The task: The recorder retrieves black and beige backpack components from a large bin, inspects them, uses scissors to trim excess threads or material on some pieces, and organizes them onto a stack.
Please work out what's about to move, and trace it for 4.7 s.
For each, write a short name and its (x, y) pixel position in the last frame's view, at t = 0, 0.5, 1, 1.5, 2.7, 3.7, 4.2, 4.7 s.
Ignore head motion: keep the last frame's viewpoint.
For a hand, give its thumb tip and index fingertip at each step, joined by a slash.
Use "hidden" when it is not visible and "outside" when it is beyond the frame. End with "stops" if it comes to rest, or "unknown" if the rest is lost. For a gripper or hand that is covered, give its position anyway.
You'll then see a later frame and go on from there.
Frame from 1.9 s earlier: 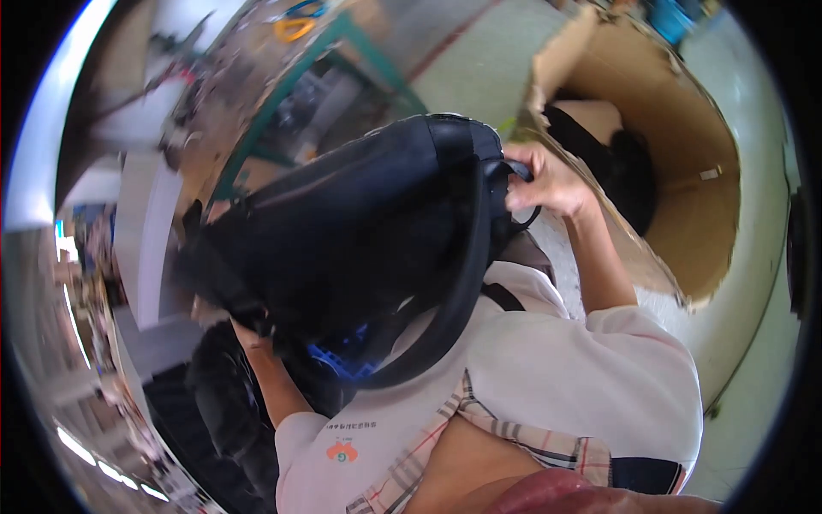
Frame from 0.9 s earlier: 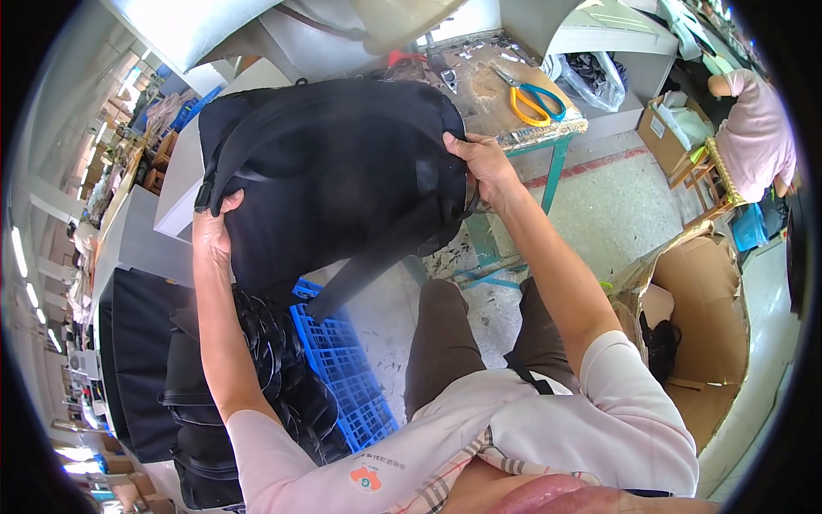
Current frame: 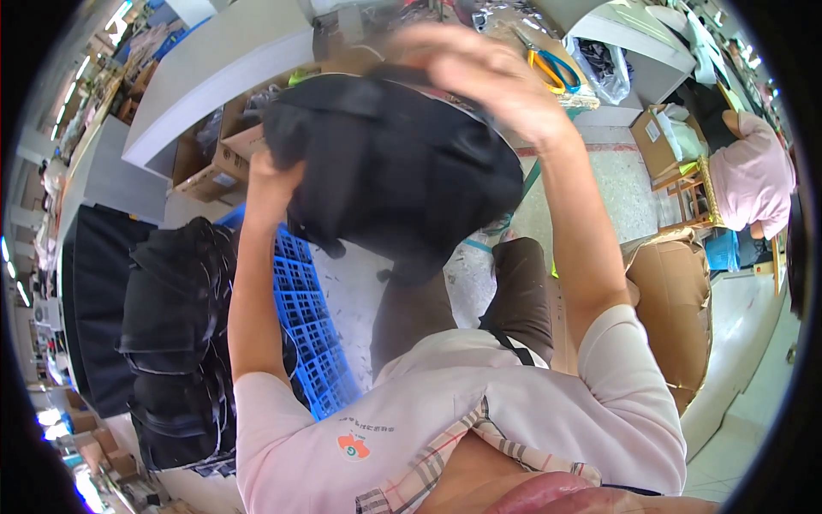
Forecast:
black backpack panel with beige lining: (392, 167) (395, 145) (393, 143) (450, 205) (390, 152) (421, 126) (420, 118) (379, 267)
left hand: (311, 166)/(313, 152) (312, 117)/(313, 108) (324, 107)/(329, 100) (422, 48)/outside (268, 65)/(265, 84) (296, 62)/(293, 76) (284, 68)/(284, 77) (341, 269)/(333, 222)
right hand: (440, 91)/(430, 73) (466, 147)/(456, 147) (481, 147)/(474, 148) (416, 204)/(400, 209) (478, 159)/(475, 164) (499, 107)/(495, 112) (491, 87)/(493, 96) (401, 192)/(406, 171)

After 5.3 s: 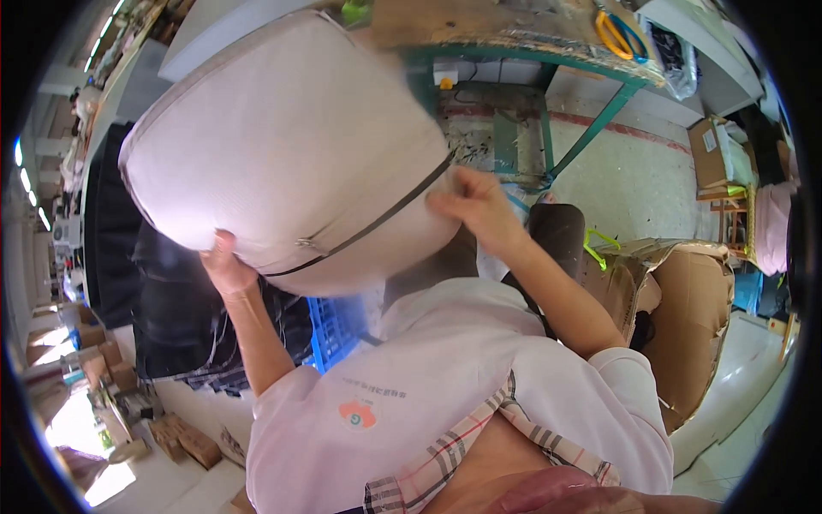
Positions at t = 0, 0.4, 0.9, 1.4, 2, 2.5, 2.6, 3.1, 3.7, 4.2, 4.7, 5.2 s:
black backpack panel with beige lining: (295, 154) (405, 65) (430, 29) (437, 31) (431, 31) (435, 72) (372, 107) (406, 209) (383, 202) (409, 184) (314, 182) (246, 201)
left hand: (222, 234)/(207, 198) (281, 97)/(286, 79) (324, 64)/(332, 45) (330, 66)/(339, 47) (323, 67)/(328, 51) (338, 118)/(359, 115) (337, 148)/(381, 141) (372, 218)/(373, 198) (372, 216)/(353, 194) (366, 196)/(359, 171) (292, 212)/(261, 181) (192, 231)/(164, 217)
right hand: (436, 205)/(435, 192) (531, 70)/(528, 61) (550, 41)/(545, 32) (556, 43)/(555, 36) (542, 17)/(544, 13) (522, 57)/(525, 47) (478, 134)/(469, 118) (472, 251)/(463, 244) (467, 242)/(465, 260) (459, 240)/(466, 236) (486, 227)/(476, 234) (503, 197)/(474, 219)

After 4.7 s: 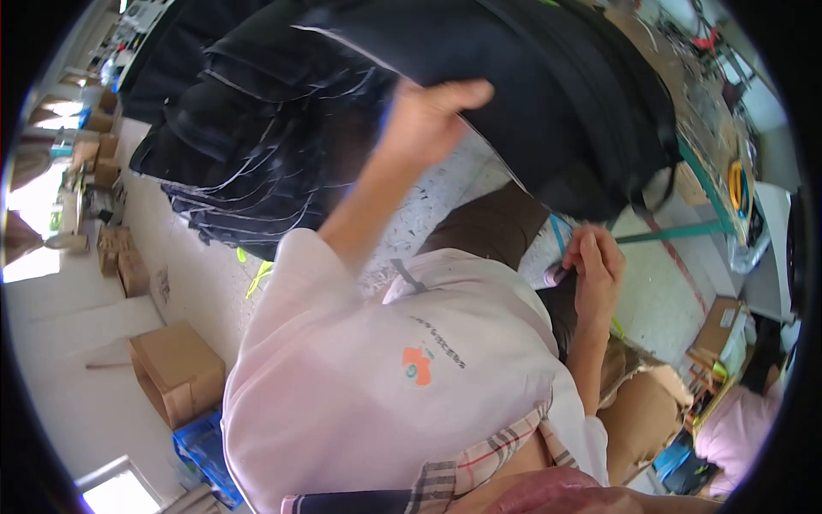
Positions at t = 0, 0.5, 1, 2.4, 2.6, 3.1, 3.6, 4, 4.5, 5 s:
black backpack panel with beige lining: (527, 90) (451, 50) (209, 34) hidden hidden hidden hidden hidden hidden hidden
black backpack panel with beige lining: hidden hidden hidden hidden (581, 373) (581, 373) (576, 372) (595, 473) outside (670, 231)
left hand: (486, 94)/(477, 49) (368, 29)/outside (155, 50)/(143, 39) (206, 104)/(205, 93) (424, 142)/(444, 122) (478, 222)/(498, 201) unknown
right hand: (591, 235)/(576, 235) (616, 223)/(581, 223) (602, 244)/(581, 249) (589, 305)/(579, 305) (598, 417)/(595, 415) (575, 380)/(581, 389) (530, 390)/(535, 402) (557, 492)/(560, 496) outside (682, 334)/(698, 296)

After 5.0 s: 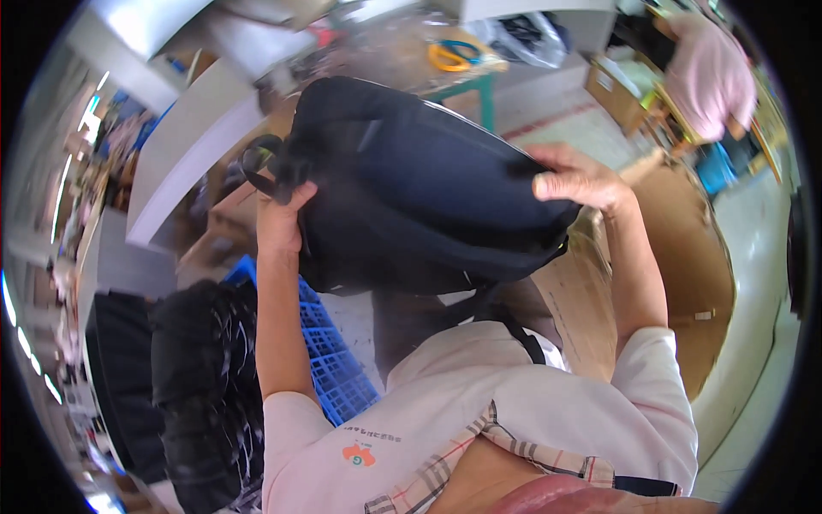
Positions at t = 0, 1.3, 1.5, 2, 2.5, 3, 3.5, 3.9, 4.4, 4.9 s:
black backpack panel with beige lining: (417, 193) (280, 132) (290, 130) (364, 157) (328, 144) (323, 133) (282, 194) (300, 194) (340, 155) (356, 146)
left hand: (314, 183)/(297, 154) (175, 136)/(174, 132) (185, 132)/(182, 127) (298, 151)/(291, 121) (239, 142)/(240, 139) (236, 125)/(237, 125) (181, 131)/(190, 108) (228, 125)/(215, 128) (262, 88)/(253, 86) (279, 77)/(266, 75)
right hand: (531, 197)/(514, 156) (375, 92)/(374, 92) (397, 100)/(395, 101) (333, 103)/(337, 95) (378, 128)/(377, 121) (372, 109)/(370, 106) (379, 147)/(365, 151) (375, 143)/(347, 166) (421, 141)/(424, 152) (433, 114)/(433, 125)

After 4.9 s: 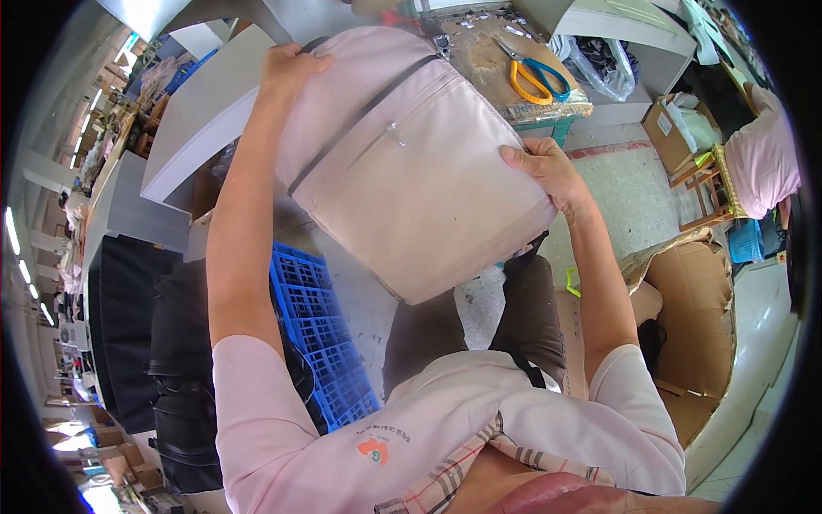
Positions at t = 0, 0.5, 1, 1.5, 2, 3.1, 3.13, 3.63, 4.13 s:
black backpack panel with beige lining: (408, 164) (405, 168) (399, 156) (400, 234) (273, 275) (367, 145) (366, 145) (383, 144) (394, 204)
left hand: (329, 62)/(315, 56) (316, 77)/(302, 73) (312, 65)/(277, 62) (377, 206)/(371, 162) (174, 330)/(175, 297) (292, 200)/(291, 179) (293, 199)/(291, 178) (307, 199)/(306, 176) (327, 245)/(334, 222)
right hand: (504, 151)/(500, 161) (500, 156)/(500, 164) (493, 125)/(492, 133) (399, 184)/(404, 164) (423, 372)/(402, 341) (494, 110)/(492, 120) (494, 110)/(492, 119) (518, 127)/(515, 139) (510, 234)/(513, 228)

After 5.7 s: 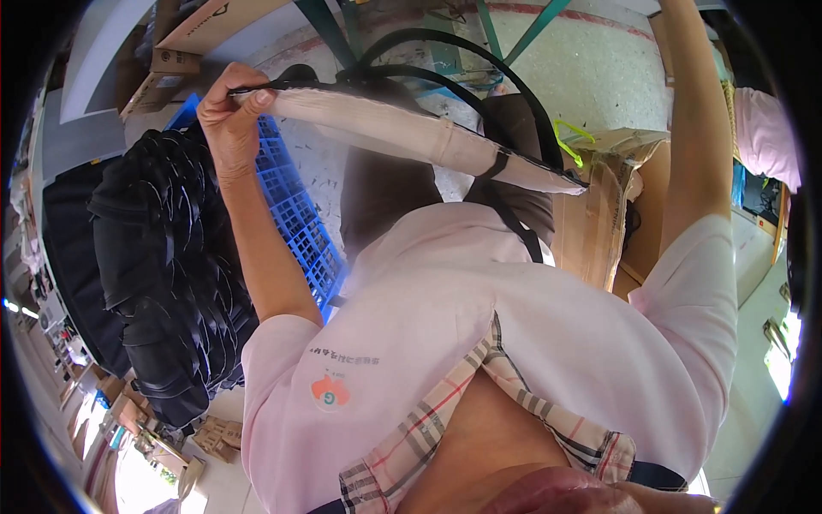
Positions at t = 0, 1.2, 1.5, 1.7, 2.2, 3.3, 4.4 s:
black backpack panel with beige lining: (405, 131) (399, 119) (402, 118) (399, 118) (402, 115) outside outside
scissors with yellow and teal handles: hidden (558, 143) (555, 140) (550, 140) (560, 118) outside (592, 29)
left hand: (270, 97)/(259, 86) (282, 76)/(273, 75) (286, 73)/(276, 70) (291, 70)/(279, 69) (293, 66)/(282, 63) unknown
right hand: outside (546, 160)/(560, 116) (543, 153)/(556, 111) (540, 152)/(549, 109) (542, 150)/(550, 100) outside (562, 28)/(562, 17)

